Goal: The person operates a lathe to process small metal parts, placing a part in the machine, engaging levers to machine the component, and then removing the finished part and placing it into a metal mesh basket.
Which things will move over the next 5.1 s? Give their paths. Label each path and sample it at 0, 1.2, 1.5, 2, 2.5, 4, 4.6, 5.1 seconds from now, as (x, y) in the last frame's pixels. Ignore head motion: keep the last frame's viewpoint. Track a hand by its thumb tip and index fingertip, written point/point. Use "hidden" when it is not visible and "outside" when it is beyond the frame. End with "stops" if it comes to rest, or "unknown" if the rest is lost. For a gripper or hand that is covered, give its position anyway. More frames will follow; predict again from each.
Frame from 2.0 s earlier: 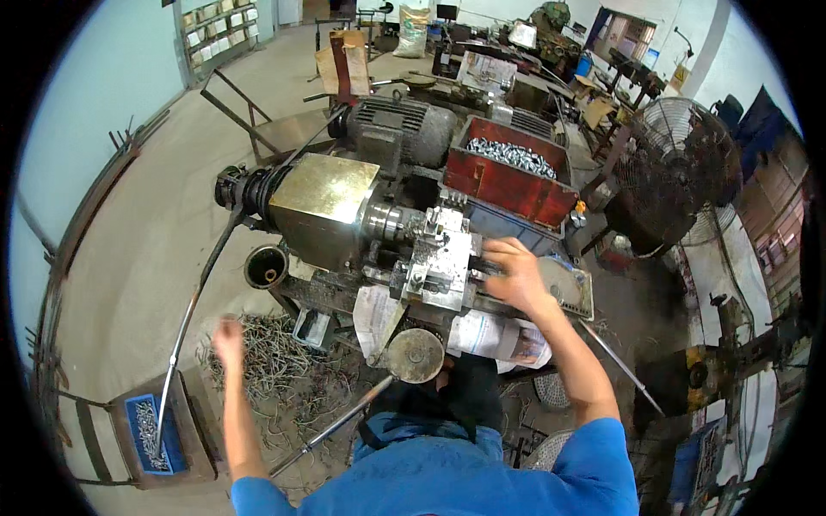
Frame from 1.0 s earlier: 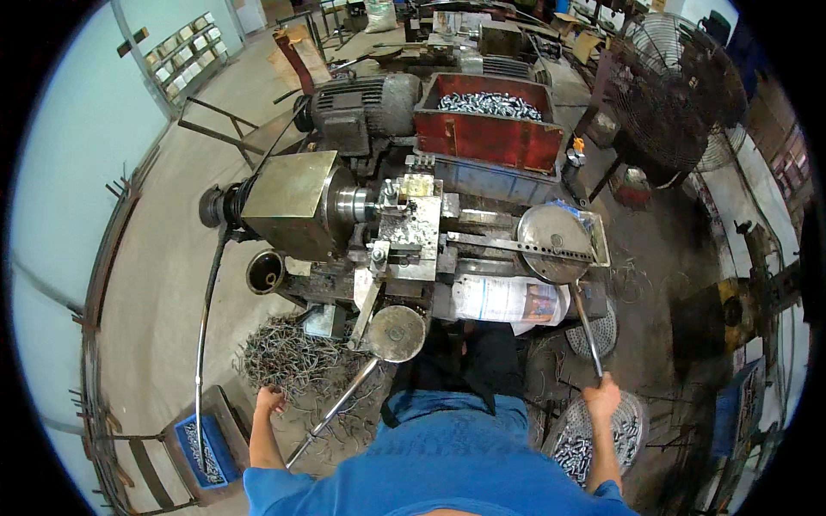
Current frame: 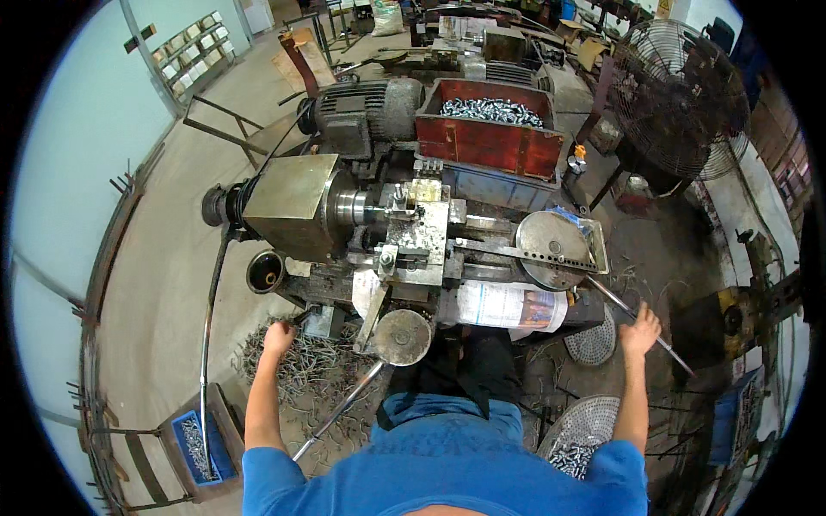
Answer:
long bent steel clamping lever: (209, 320) (215, 309) (233, 340) (238, 325) (209, 313) (221, 346) stops
small cylindrical metal part: (376, 208) (380, 205) (368, 209) (457, 165) hidden hidden hidden hidden
small cylindrical metal part: hidden hidden hidden hidden hidden (395, 324) (365, 300) (362, 214)
left hand: (293, 330)/(287, 328) (207, 309)/(204, 303) (247, 352)/(231, 358) (251, 341)/(250, 346) (225, 331)/(228, 332) (389, 322)/(403, 331) (370, 302)/(369, 310) (219, 357)/(213, 345)
right hand: (628, 329)/(646, 304) (390, 225)/(390, 215) (378, 230)/(378, 222) (462, 156)/(448, 117) (600, 405)/(607, 394) (422, 355)/(399, 332) (396, 327)/(377, 311) (373, 233)/(375, 224)

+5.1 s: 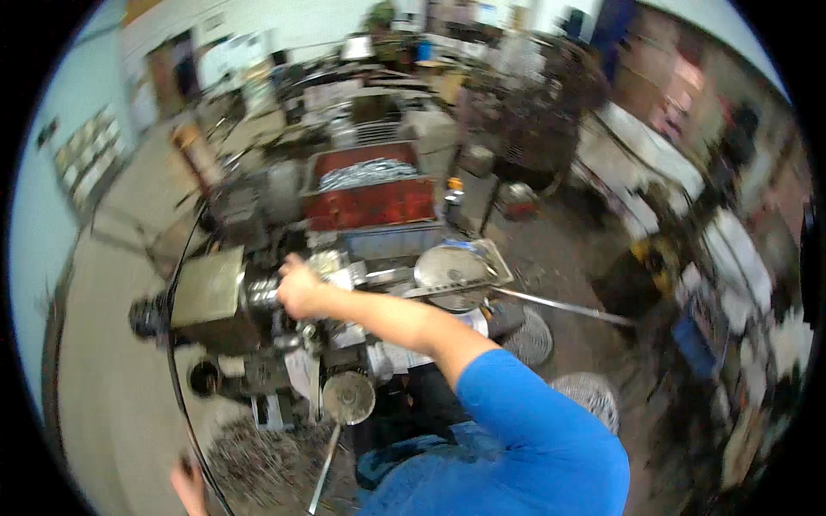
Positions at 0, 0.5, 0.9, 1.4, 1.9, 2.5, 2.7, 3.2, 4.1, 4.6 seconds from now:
long bent steel clamping lever: (188, 432) (182, 404) (150, 400) (169, 431) stops
steel feed lever with round disc: (564, 307) (564, 307) (564, 307) (564, 307) (570, 306) (518, 354) (512, 357) (531, 343) (569, 310) (569, 310)
left hand: (191, 462)/(181, 452) (216, 468)/(213, 479) (152, 463)/(155, 472) (287, 409)/(283, 410) (253, 429)/(249, 431) (263, 474)/(263, 472) (263, 469)/(263, 468) (260, 466)/(259, 465) (277, 408)/(268, 412) (231, 414)/(226, 409)
right hand: (297, 308)/(296, 300) (294, 306)/(293, 298) (300, 308)/(298, 297) (461, 310)/(451, 294) (563, 317)/(566, 307) (537, 402)/(544, 396) (526, 409)/(533, 402) (557, 381)/(565, 372) (518, 373)/(518, 354) (338, 297)/(328, 282)

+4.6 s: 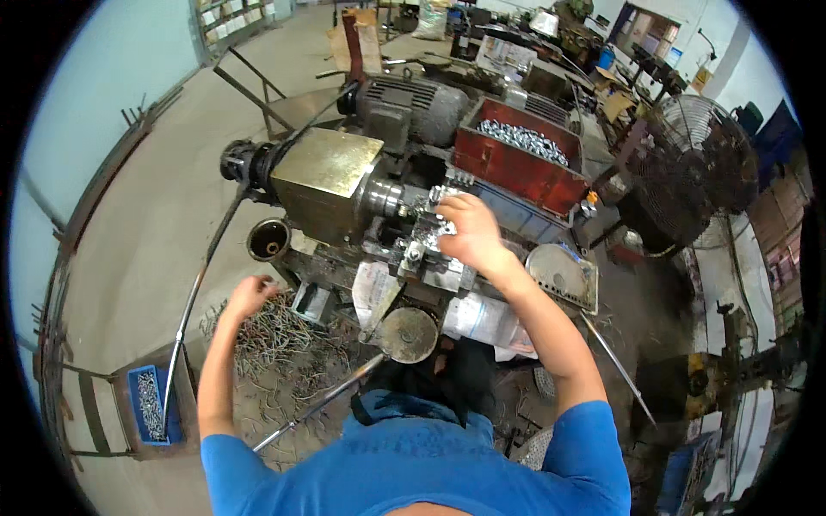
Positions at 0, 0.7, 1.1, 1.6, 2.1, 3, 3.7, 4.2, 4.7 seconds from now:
long bent steel clamping lever: (199, 280) (228, 289) (229, 287) (214, 273) (210, 268) (223, 301) (223, 301) (224, 298) (197, 278)
small cylindrical metal part: (410, 204) (421, 201) (498, 213) (569, 442) hidden hidden hidden hidden hidden
small cylindrical metal part: hidden hidden hidden hidden (543, 465) (458, 326) (409, 282) (410, 202) (410, 204)
left hand: (271, 291)/(268, 284) (238, 305)/(227, 307) (237, 301)/(233, 309) (221, 288)/(219, 290) (218, 287)/(216, 290) (436, 314)/(446, 326) (390, 283)/(384, 310) (218, 334)/(212, 340) (177, 326)/(173, 322)
right hand: (447, 238)/(444, 219) (423, 215)/(427, 203) (505, 222)/(507, 185) (564, 446)/(568, 438) (529, 480)/(535, 475) (476, 376)/(463, 341) (434, 317)/(418, 291) (412, 220)/(411, 214) (406, 214)/(410, 208)

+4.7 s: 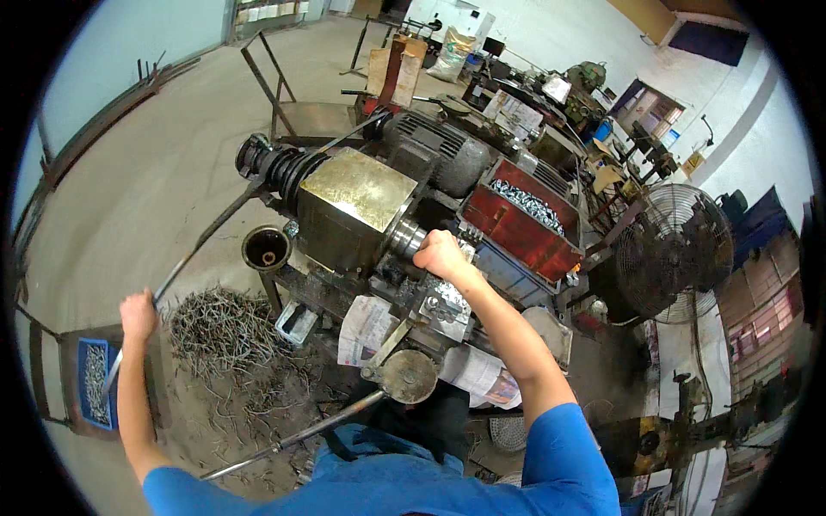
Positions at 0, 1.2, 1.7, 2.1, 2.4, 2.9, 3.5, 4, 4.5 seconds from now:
long bent steel clamping lever: (185, 262) (189, 254) (189, 254) (189, 254) (189, 254) (189, 254) (189, 254) (210, 287) (214, 284)
steel feed lever with round disc: hidden (579, 428) (522, 434) (520, 434) (570, 433) (581, 428) stops
lathe carriage with tool posts: (441, 302) (441, 302) (444, 285) (449, 285) (443, 288) (450, 294) stops
small cylindrical metal part: (423, 246) (414, 244) (414, 244) (414, 244) (414, 244) (414, 244) (425, 248) (409, 241) (496, 288)
left hand: (152, 307)/(149, 302) (250, 338)/(245, 332) (234, 372)/(233, 371) (248, 358)/(246, 354) (260, 336)/(254, 336) (292, 320)/(278, 318) (252, 281)/(249, 272) (217, 315)/(206, 311) (218, 309)/(213, 312)
right hand: (423, 257)/(425, 251) (576, 441)/(584, 435) (503, 483)/(512, 481) (502, 482)/(514, 475) (573, 449)/(588, 438) (513, 453)/(520, 441) (444, 279)/(446, 268) (421, 266)/(425, 260) (515, 304)/(519, 271)

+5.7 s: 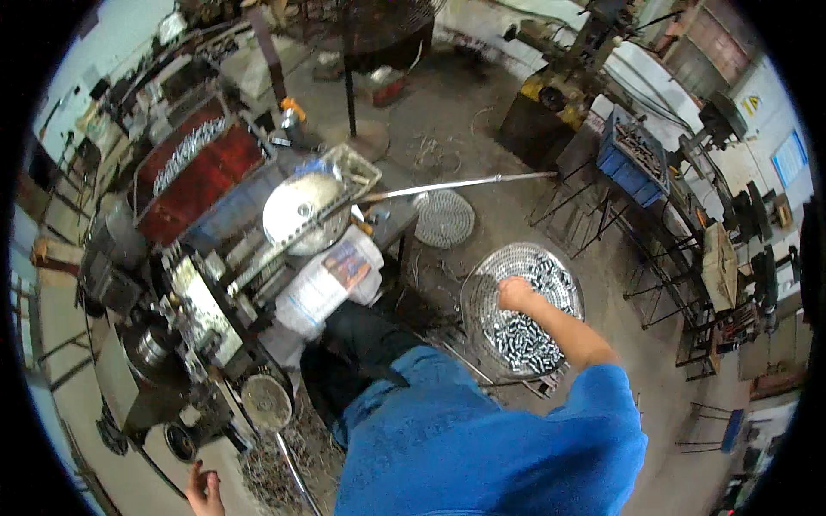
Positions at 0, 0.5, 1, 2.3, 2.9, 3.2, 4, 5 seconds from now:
long bent steel clamping lever: (174, 488) (174, 488) (174, 488) outside (191, 515) stops
steel feed lever with round disc: (463, 183) (463, 183) (463, 183) (463, 183) (463, 183) (460, 182) (426, 248) (454, 174)
small cylindrical metal part: (425, 332) (241, 381) (235, 380) (186, 304) (181, 321) stops
left hand: (210, 471)/(203, 463) (230, 390)/(246, 394) (222, 407)/(229, 409) outside (247, 443)/(240, 447) (240, 448)/(236, 449) (297, 493)/(298, 492) (241, 441)/(236, 447)
right hand: (500, 299)/(501, 295) (282, 411)/(268, 407) (265, 405)/(248, 397) (184, 333)/(182, 325) (261, 286)/(245, 275) (394, 217)/(384, 198) (471, 297)/(473, 284) (429, 219)/(422, 192)

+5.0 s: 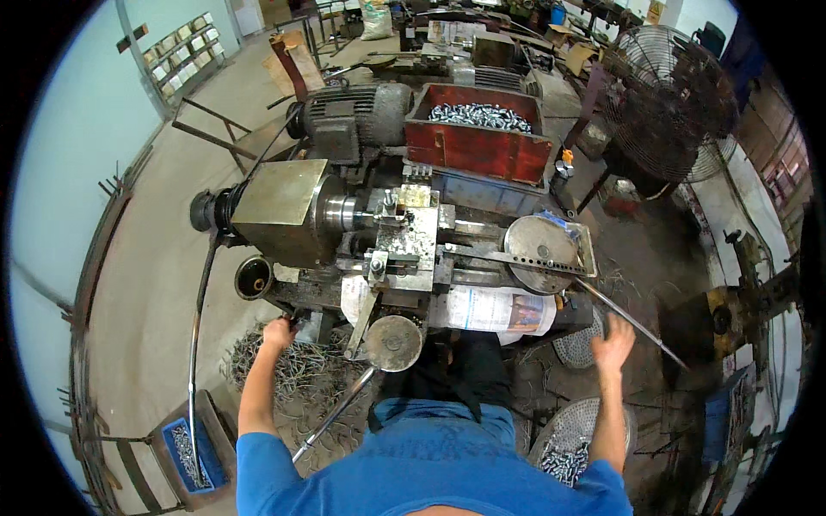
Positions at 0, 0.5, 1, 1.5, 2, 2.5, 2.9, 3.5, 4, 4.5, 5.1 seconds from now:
long bent steel clamping lever: (196, 322) (196, 322) (192, 347) (222, 347) (222, 329) (212, 320) (213, 301) (247, 314) (247, 314) (247, 314) (214, 345)
small cylindrical metal part: (365, 214) (365, 214) (363, 211) (364, 212) (506, 234) hidden hidden hidden hidden hidden hidden
small cylindrical metal part: hidden hidden hidden hidden hidden hidden (567, 446) (465, 313) (399, 313) (377, 307) (372, 212)
left hand: (298, 326)/(288, 325) (307, 334)/(295, 330) (186, 334)/(184, 336) (240, 367)/(228, 371) (230, 341)/(230, 348) (220, 330)/(218, 334) (221, 332)/(219, 333) (362, 298)/(357, 297) (393, 314)/(389, 322) (372, 320)/(366, 310) (232, 384)/(222, 381)
right hand: (602, 339)/(615, 317) (552, 318)/(555, 298) (368, 234)/(369, 225) (373, 235)/(374, 224) (506, 247)/(503, 215) (570, 455)/(572, 453) (556, 462)/(561, 457) (465, 363)/(465, 342) (404, 351)/(408, 345) (399, 337)/(389, 322) (381, 229)/(379, 221)

